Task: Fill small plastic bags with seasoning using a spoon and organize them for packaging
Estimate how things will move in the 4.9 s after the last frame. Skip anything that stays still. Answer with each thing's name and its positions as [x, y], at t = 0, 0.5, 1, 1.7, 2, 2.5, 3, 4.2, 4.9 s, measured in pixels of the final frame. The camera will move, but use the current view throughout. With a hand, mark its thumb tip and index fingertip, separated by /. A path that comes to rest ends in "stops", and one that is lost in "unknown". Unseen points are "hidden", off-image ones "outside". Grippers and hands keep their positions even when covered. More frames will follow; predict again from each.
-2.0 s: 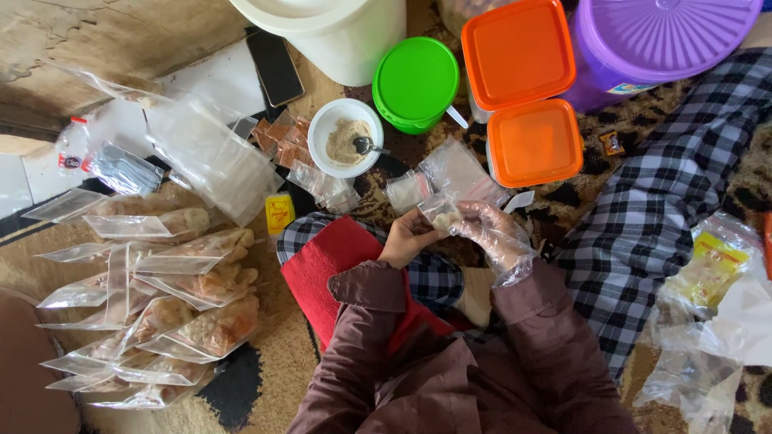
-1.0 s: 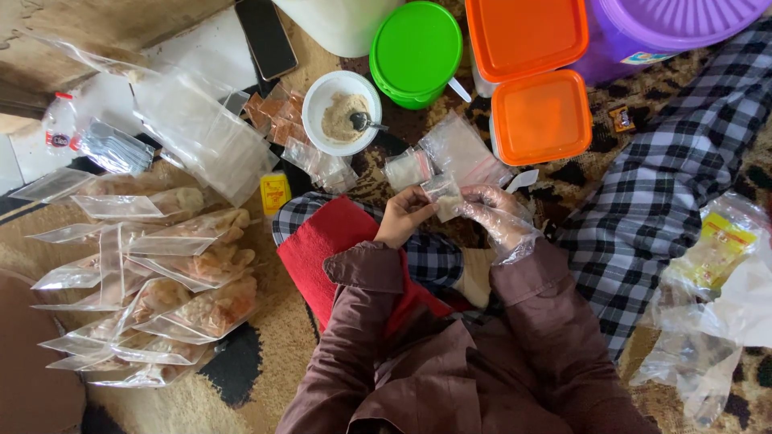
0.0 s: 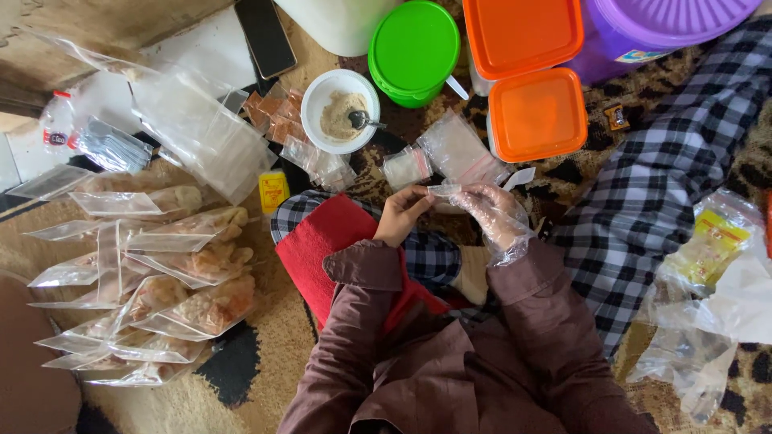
small clear zip bag of beige seasoning: [445, 199] [446, 199] [446, 199] [437, 192] [357, 129] [321, 117] stops
left hand: [431, 194]/[435, 195] [435, 197]/[437, 197] [432, 197]/[435, 198] [425, 191]/[427, 190] [344, 138]/[348, 137] [313, 121]/[317, 120] [312, 117]/[315, 114] [307, 118]/[312, 117] [300, 114]/[313, 109]
right hand: [458, 197]/[462, 191] [455, 205]/[460, 198] [452, 205]/[456, 198] [442, 200]/[449, 192] [355, 130]/[357, 125] [313, 111]/[320, 112] [319, 100]/[324, 102] [323, 91]/[335, 94] [329, 109]/[332, 107]

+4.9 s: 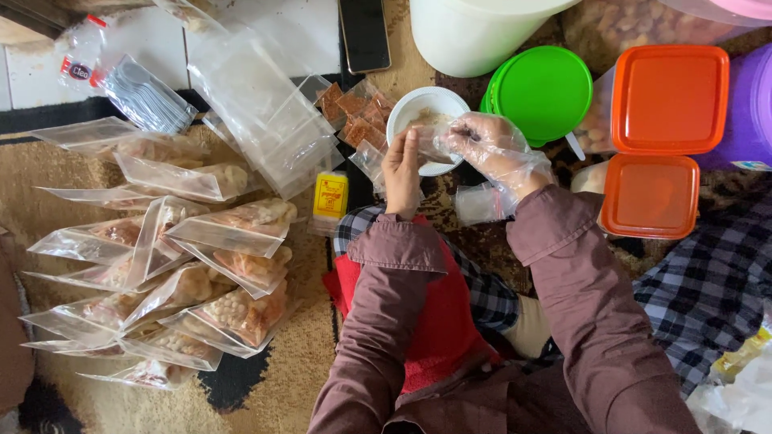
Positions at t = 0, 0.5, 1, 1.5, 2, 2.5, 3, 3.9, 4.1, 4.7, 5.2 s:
left hand: [417, 132]/[427, 129] [427, 139]/[431, 137] [430, 134]/[435, 131] [427, 137]/[429, 134] [426, 139]/[429, 136] [441, 141]/[443, 141] [431, 143]/[432, 141] [422, 136]/[422, 133] stops
right hand: [446, 134]/[447, 132] [445, 152]/[468, 76] [455, 134]/[456, 105] [443, 149]/[459, 97] [441, 152]/[460, 87] [457, 141]/[459, 136] [447, 136]/[449, 138] [449, 133]/[453, 134] stops

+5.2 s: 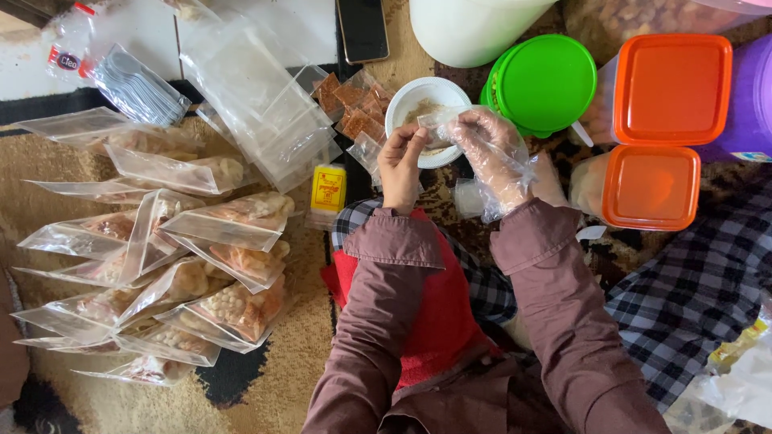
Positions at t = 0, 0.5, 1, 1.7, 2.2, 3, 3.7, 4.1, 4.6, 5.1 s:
right hand: [447, 123]/[455, 120] [447, 129]/[453, 125] [442, 129]/[446, 128] [430, 132]/[436, 132] [447, 132]/[449, 129] [432, 134]/[441, 135] [428, 132]/[435, 138] [438, 131]/[444, 129] [434, 134]/[442, 135] [427, 130]/[439, 128]

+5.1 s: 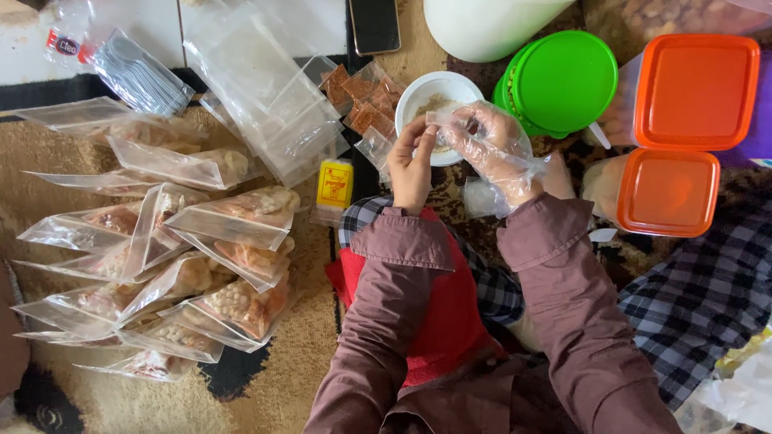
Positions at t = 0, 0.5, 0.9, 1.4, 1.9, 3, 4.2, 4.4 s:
small clear zip bag of beige seasoning: [443, 128] [443, 132] [436, 135] [427, 135] [451, 150] [457, 156] [464, 149] [470, 156]
left hand: [433, 129]/[436, 119] [435, 132]/[436, 126] [429, 132]/[430, 129] [417, 132]/[419, 129] [427, 145]/[428, 136] [440, 152]/[442, 148] [452, 152]/[456, 144] [457, 157]/[462, 146]
right hand: [444, 128]/[455, 126] [438, 124]/[453, 134] [449, 125]/[460, 135] [476, 144]/[481, 136] [482, 152]/[482, 145] [467, 157]/[471, 155] [484, 158]/[487, 159] [485, 163]/[490, 162]

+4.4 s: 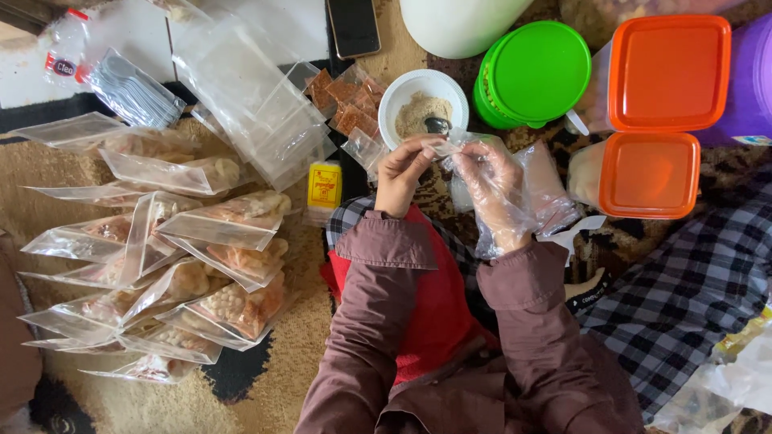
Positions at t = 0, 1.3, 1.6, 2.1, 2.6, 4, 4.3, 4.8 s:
small clear zip bag of beige seasoning: [444, 149] [490, 273] [547, 239] [540, 242] [470, 202] [482, 208] stops
left hand: [433, 151]/[437, 140] [341, 219]/[339, 184] [378, 317]/[343, 287] [431, 268]/[409, 222] [453, 195]/[452, 193] [469, 204]/[469, 203] stops
right hand: [457, 155]/[463, 153] [539, 289]/[532, 280] [581, 247]/[576, 246] [572, 247]/[568, 235] [500, 209]/[500, 200] [497, 215]/[498, 210] [491, 215]/[492, 210] [487, 216]/[493, 211]

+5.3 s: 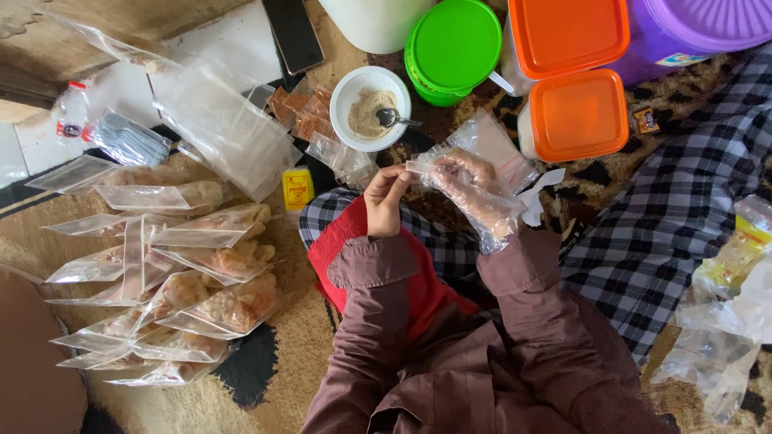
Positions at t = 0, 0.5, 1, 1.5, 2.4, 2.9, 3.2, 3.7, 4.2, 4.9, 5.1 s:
left hand: [408, 174]/[410, 173] [412, 174]/[413, 171] [407, 174]/[407, 172] [406, 174]/[404, 174] [406, 175]/[406, 176] [409, 176]/[409, 178] [408, 177]/[409, 179] [405, 175]/[407, 178] [414, 177]/[414, 178] [423, 178]/[421, 177] [425, 179]/[423, 178]
right hand: [430, 171]/[433, 169] [422, 176]/[423, 174] [420, 177]/[425, 174] [417, 178]/[423, 175] [410, 179]/[416, 175] [415, 176]/[420, 174] [417, 176]/[422, 175] [422, 175]/[426, 175] [428, 190]/[434, 171] [431, 177]/[434, 173] [435, 174]/[436, 172]

